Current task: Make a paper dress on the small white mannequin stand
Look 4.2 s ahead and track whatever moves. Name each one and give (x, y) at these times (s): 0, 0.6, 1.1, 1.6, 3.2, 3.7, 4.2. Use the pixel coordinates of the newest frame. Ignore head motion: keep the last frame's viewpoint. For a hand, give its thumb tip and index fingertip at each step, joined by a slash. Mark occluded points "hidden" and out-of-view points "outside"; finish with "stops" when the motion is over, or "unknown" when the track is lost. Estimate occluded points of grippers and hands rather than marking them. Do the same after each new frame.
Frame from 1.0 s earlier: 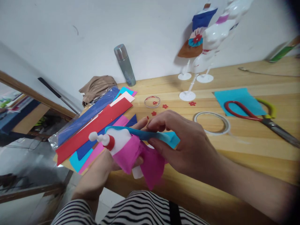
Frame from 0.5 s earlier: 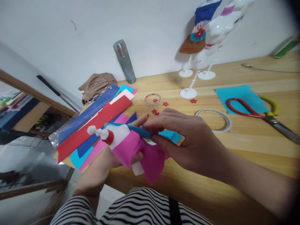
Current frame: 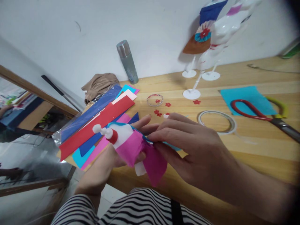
small white mannequin with pink and turquoise paper dress: (136, 146) (135, 145) (134, 144) (135, 143) (132, 140) (129, 136) (133, 140)
left hand: (147, 156)/(152, 118) (143, 156)/(149, 117) stops
right hand: (154, 139)/(150, 151) (154, 147)/(141, 154) (158, 140)/(152, 151) (148, 140)/(145, 140) (158, 146)/(138, 140) (161, 140)/(150, 148) (159, 141)/(149, 148)

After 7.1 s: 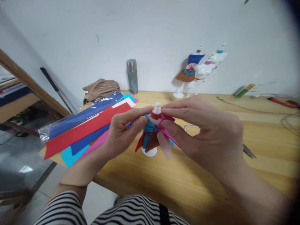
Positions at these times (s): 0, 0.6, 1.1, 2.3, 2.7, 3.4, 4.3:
left hand: (149, 117)/(157, 109) (150, 118)/(154, 103) (140, 115)/(146, 99) (141, 126)/(145, 123) (147, 128)/(145, 123) (153, 133)/(148, 124) (152, 134)/(157, 125)
right hand: (163, 116)/(154, 120) (170, 120)/(160, 121) (176, 117)/(166, 114) (158, 136)/(157, 131) (154, 133)/(155, 133) (159, 133)/(160, 138) (165, 125)/(163, 123)

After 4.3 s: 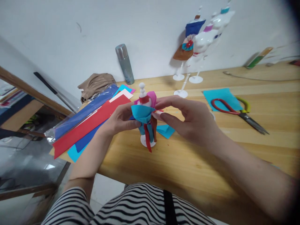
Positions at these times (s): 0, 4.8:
small white mannequin with pink and turquoise paper dress: (145, 119) (136, 116)
left hand: (143, 125)/(149, 114) (136, 122)/(132, 124)
right hand: (157, 113)/(155, 112) (143, 121)/(133, 106)

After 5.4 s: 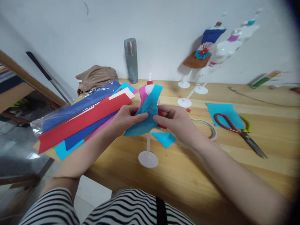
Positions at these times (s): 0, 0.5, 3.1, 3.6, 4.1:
small white mannequin with pink and turquoise paper dress: (149, 114) (144, 119) (143, 128) (136, 122) (140, 127)
left hand: (155, 116)/(150, 116) (149, 116)/(151, 118) (144, 121)/(146, 124) (136, 115)/(140, 119) (140, 121)/(143, 124)
right hand: (150, 119)/(151, 117) (143, 125)/(146, 120) unknown

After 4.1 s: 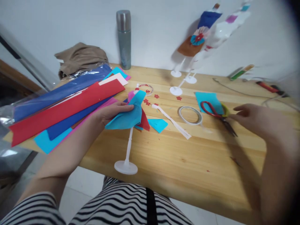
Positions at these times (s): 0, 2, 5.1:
small white mannequin with pink and turquoise paper dress: (133, 113) (136, 117) (140, 127)
scissors with red and yellow handles: (221, 117) (240, 140) hidden
left hand: (134, 107)/(137, 110) (138, 110)/(140, 112) (143, 122)/(141, 128)
right hand: (228, 116)/(228, 116) (215, 133)/(211, 132) unknown

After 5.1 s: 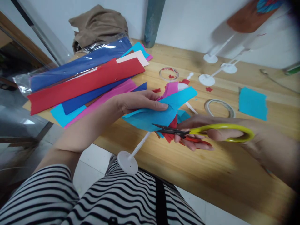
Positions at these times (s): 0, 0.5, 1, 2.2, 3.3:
scissors with red and yellow handles: hidden hidden (193, 135) (188, 135) (185, 137)
left hand: (168, 108)/(167, 114) (169, 111)/(168, 116) (170, 111)/(169, 118) (180, 116)/(177, 120) (183, 116)/(176, 122)

